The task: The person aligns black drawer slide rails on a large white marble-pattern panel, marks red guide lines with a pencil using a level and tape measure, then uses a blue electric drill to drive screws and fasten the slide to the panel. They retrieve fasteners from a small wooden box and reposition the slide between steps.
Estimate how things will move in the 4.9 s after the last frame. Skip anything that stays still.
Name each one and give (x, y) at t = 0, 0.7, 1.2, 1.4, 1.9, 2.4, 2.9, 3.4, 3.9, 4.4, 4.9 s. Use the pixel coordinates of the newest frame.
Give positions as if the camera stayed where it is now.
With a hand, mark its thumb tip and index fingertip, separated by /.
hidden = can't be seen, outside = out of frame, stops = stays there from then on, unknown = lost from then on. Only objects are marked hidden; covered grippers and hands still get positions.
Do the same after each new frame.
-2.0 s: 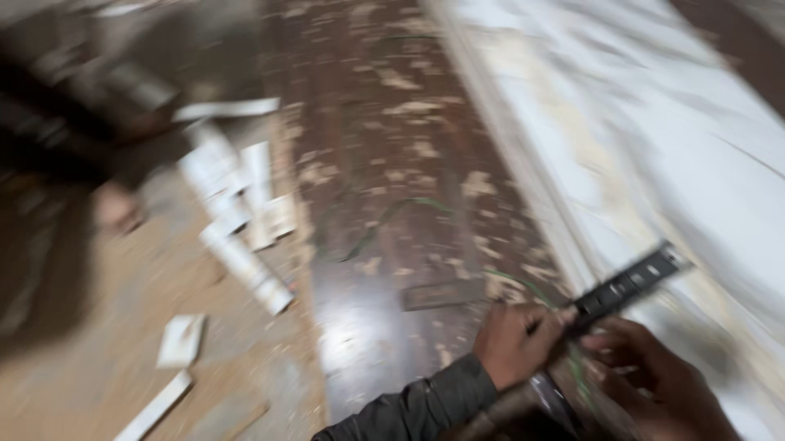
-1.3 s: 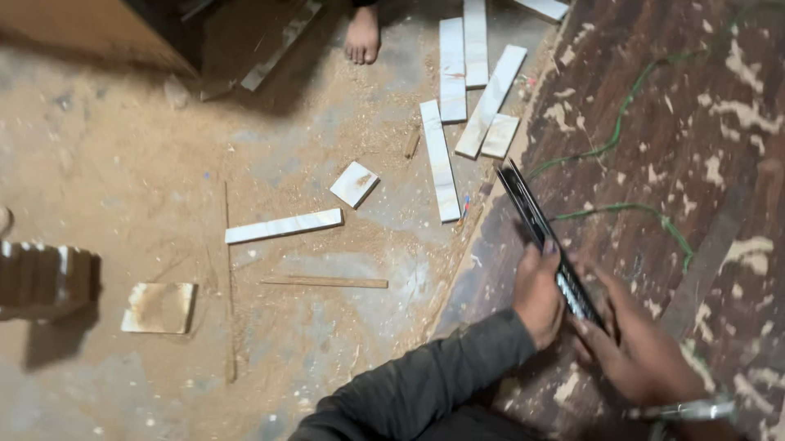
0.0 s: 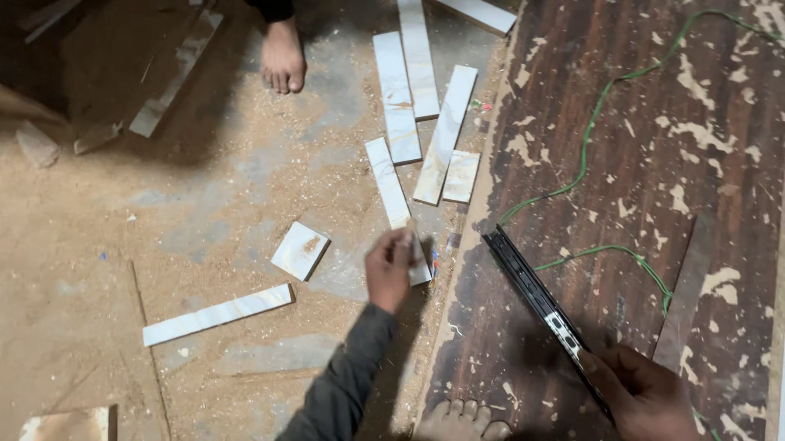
black drawer slide with silver bearing cage: (548, 316) (514, 269) (429, 117) (385, 119) (389, 132) (390, 144) (367, 136) outside outside stops
wooden strip with white face: hidden outside outside outside outside outside (603, 266) outside outside outside outside
left hand: (404, 239)/(408, 234) (532, 261)/(517, 238) (432, 135)/(419, 121) (407, 123)/(387, 108) (411, 143)/(393, 124) (411, 154)/(391, 138) (377, 129)/(366, 140) (652, 424)/(653, 409) outside outside outside
right hand: (586, 361)/(589, 368) (556, 345)/(549, 323) (582, 310)/(583, 282) (545, 230)/(551, 222) outside outside (670, 328)/(661, 314) outside outside outside outside

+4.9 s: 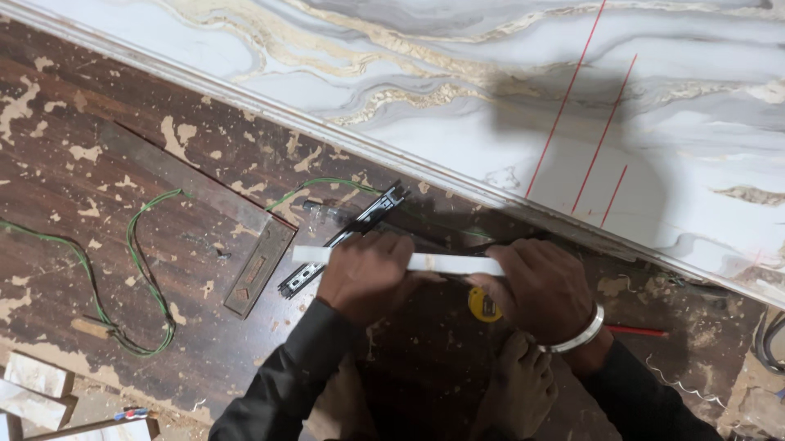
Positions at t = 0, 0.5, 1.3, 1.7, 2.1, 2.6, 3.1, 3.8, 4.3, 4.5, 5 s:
black drawer slide with silver bearing cage: (345, 240) (345, 240) (345, 240) (345, 240) (345, 240) (349, 229) (431, 182) (591, 113) (599, 131) stops
wooden strip with white face: (442, 263) (450, 266) (450, 263) (444, 265) (477, 255) (488, 243) (546, 223) (605, 145) stops
broken-off white-faced strip piece: hidden hidden hidden hidden (321, 285) (353, 300) (366, 306) (392, 319) hidden hidden hidden
left hand: (435, 278)/(405, 261) (427, 270)/(406, 270) (429, 271)/(397, 270) (404, 268)/(389, 269) (381, 250)/(348, 249) (350, 264)/(323, 243) (418, 232)/(407, 207) (562, 203)/(604, 147) (623, 311)/(691, 288) (615, 320)/(695, 310) outside
right hand: (473, 281)/(490, 257) (463, 281)/(489, 255) (456, 277)/(485, 262) (459, 274)/(477, 256) (456, 252)/(472, 246) (487, 255)/(481, 251) (545, 230)/(544, 205) (576, 278)/(620, 227) (643, 380)/(683, 365) (641, 369)/(667, 336) unknown

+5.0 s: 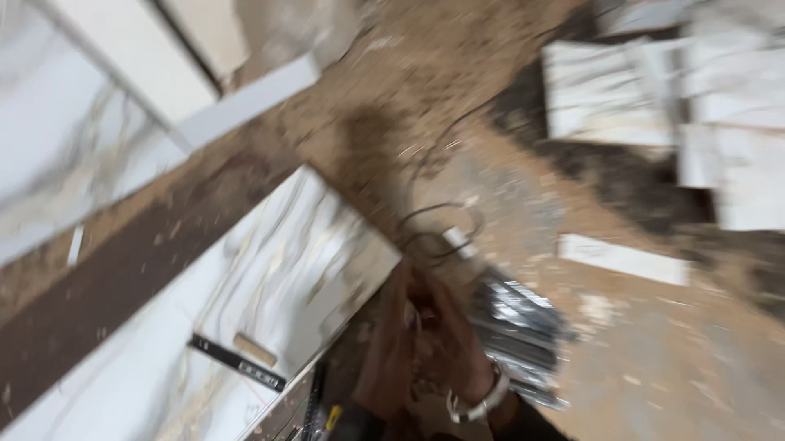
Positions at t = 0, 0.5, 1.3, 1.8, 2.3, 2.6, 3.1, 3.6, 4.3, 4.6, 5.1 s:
left hand: (412, 313)/(407, 276) outside unknown
right hand: (426, 348)/(419, 282) outside unknown

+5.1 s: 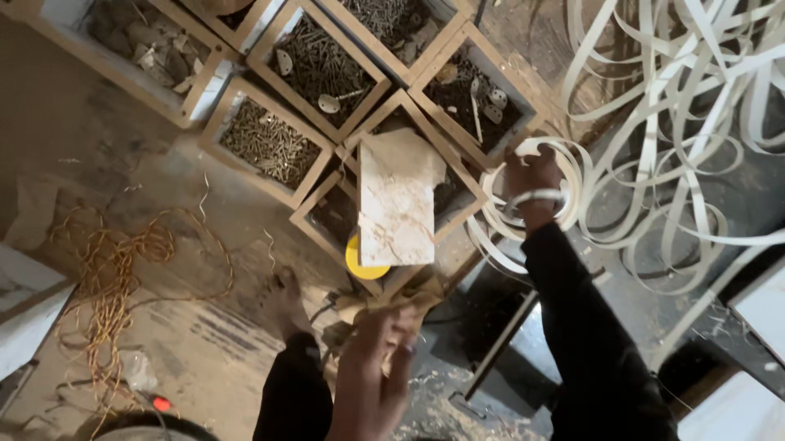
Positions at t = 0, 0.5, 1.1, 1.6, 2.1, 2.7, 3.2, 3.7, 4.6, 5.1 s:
small wooden box of screws: (478, 98) (519, 110) outside outside outside outside outside outside outside outside
left hand: (407, 339)/(410, 312) (441, 321)/(436, 292) outside outside outside outside outside outside outside outside
right hand: (482, 115)/(527, 110) (527, 119)/(559, 139) outside outside outside outside outside outside outside outside

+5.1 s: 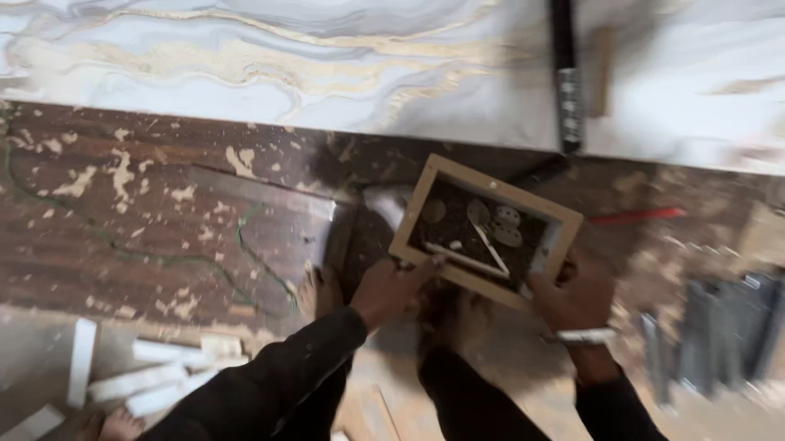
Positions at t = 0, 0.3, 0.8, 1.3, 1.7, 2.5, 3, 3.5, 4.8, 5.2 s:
small wooden box of screws: (485, 230) (428, 215) (365, 201) (368, 202) (359, 183) (298, 176) (328, 177) (340, 177) hidden hidden
black drawer slide rail: (530, 175) (530, 175) (530, 175) (530, 175) (481, 202) (543, 210) stops
thin black inner slide rail: hidden hidden hidden hidden hidden (418, 179) (451, 187) (584, 229) (517, 233) (517, 233)
left hand: (430, 270)/(423, 278) (384, 235)/(375, 267) (344, 201)/(330, 184) (379, 231)/(370, 207) (358, 218)/(357, 192) (310, 213)/(313, 188) (335, 211)/(339, 192) (333, 203)/(355, 186) (476, 43)/outside (465, 43)/outside
right hand: (533, 277)/(548, 252) (486, 245)/(501, 207) (435, 207)/(449, 171) (478, 217)/(491, 176) (496, 214)/(501, 184) (433, 188)/(437, 169) (469, 196)/(477, 182) (578, 238)/(583, 226) (448, 106)/(460, 53) (449, 81)/(470, 34)

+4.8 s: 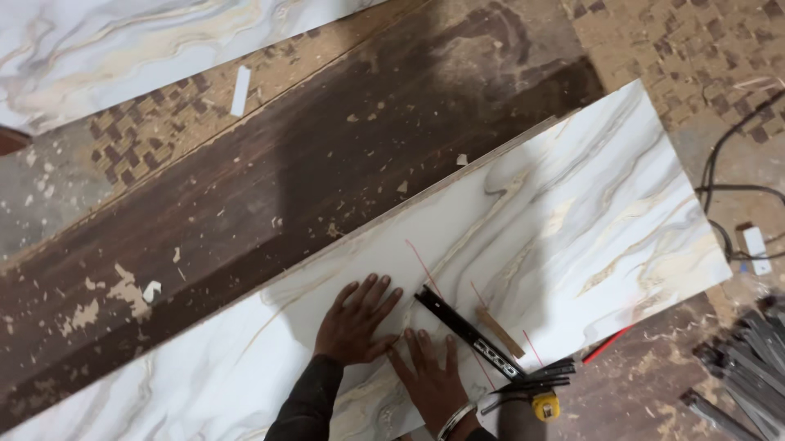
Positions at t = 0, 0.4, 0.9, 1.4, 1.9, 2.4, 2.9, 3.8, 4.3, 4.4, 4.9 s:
wooden strip with white face: (500, 332) (500, 332) (500, 332) (500, 332) (500, 332) (500, 332) (500, 343) (508, 392) stops
left hand: (396, 333)/(397, 289) (389, 340)/(394, 297) (383, 341)/(396, 312) (390, 337)/(400, 312) (387, 345)/(393, 335) (439, 347)/(453, 338) (445, 326)/(473, 342) (443, 320)/(457, 330) (453, 335)/(467, 335) stops
right hand: (406, 376)/(391, 344) (396, 369)/(389, 342) (417, 372)/(420, 358) (349, 417)/(381, 417) outside outside (497, 343)/(517, 338) (481, 379)/(492, 391) (487, 389)/(499, 386) (487, 388)/(497, 385) (487, 389)/(493, 389)

